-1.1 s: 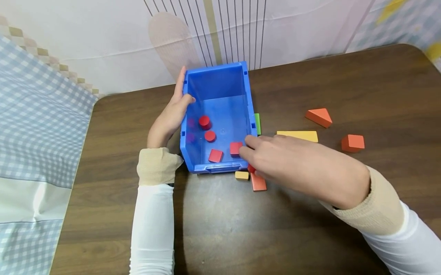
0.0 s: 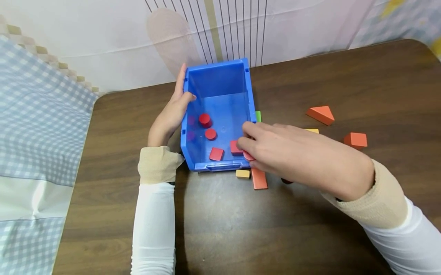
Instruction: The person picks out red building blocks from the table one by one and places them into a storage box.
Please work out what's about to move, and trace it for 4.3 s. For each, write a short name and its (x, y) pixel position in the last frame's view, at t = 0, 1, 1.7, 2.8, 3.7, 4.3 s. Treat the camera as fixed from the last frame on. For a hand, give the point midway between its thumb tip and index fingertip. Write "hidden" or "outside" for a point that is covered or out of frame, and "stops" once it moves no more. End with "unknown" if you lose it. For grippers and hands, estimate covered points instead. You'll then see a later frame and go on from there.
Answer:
red cylinder block: (249, 154) (241, 146) (234, 141) (233, 130) (230, 121) (227, 117)
right hand: (252, 157) (244, 148) (235, 142) (235, 133) (231, 124) (227, 118)

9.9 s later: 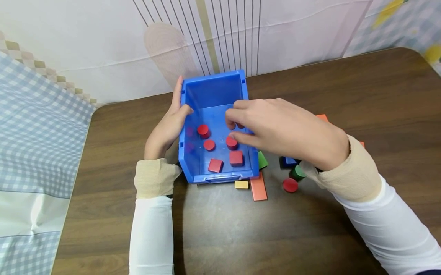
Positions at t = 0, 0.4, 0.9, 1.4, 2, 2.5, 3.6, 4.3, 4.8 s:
right hand: (237, 137) (241, 146) (251, 154) (265, 167) (272, 167) (280, 171) (291, 181) (286, 181) (283, 180)

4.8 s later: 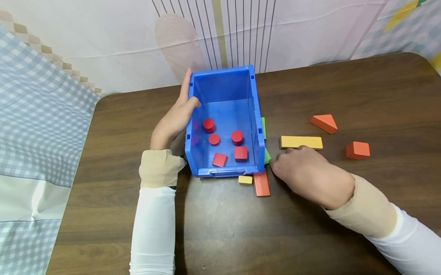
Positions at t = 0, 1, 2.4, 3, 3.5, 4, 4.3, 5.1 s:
red cylinder block: hidden hidden (290, 152) (286, 147) (277, 145) (279, 140) (276, 136) (268, 130)
right hand: (287, 178) (288, 171) (296, 157) (287, 151) (280, 148) (284, 145) (280, 142) (269, 133)

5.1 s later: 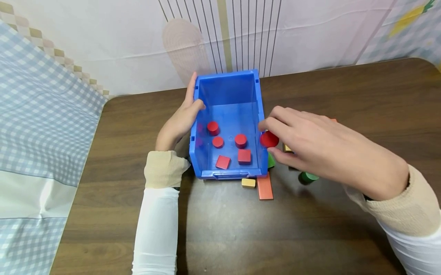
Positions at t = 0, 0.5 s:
red cylinder block: (269, 139) (262, 134)

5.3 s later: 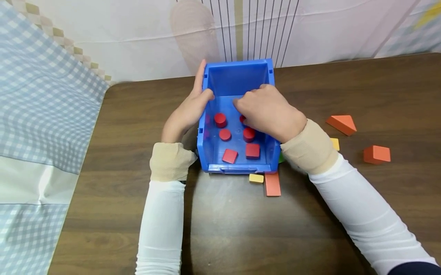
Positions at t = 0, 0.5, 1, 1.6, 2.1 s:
right hand: (246, 117) (249, 117) (254, 116) (249, 114) (237, 117)

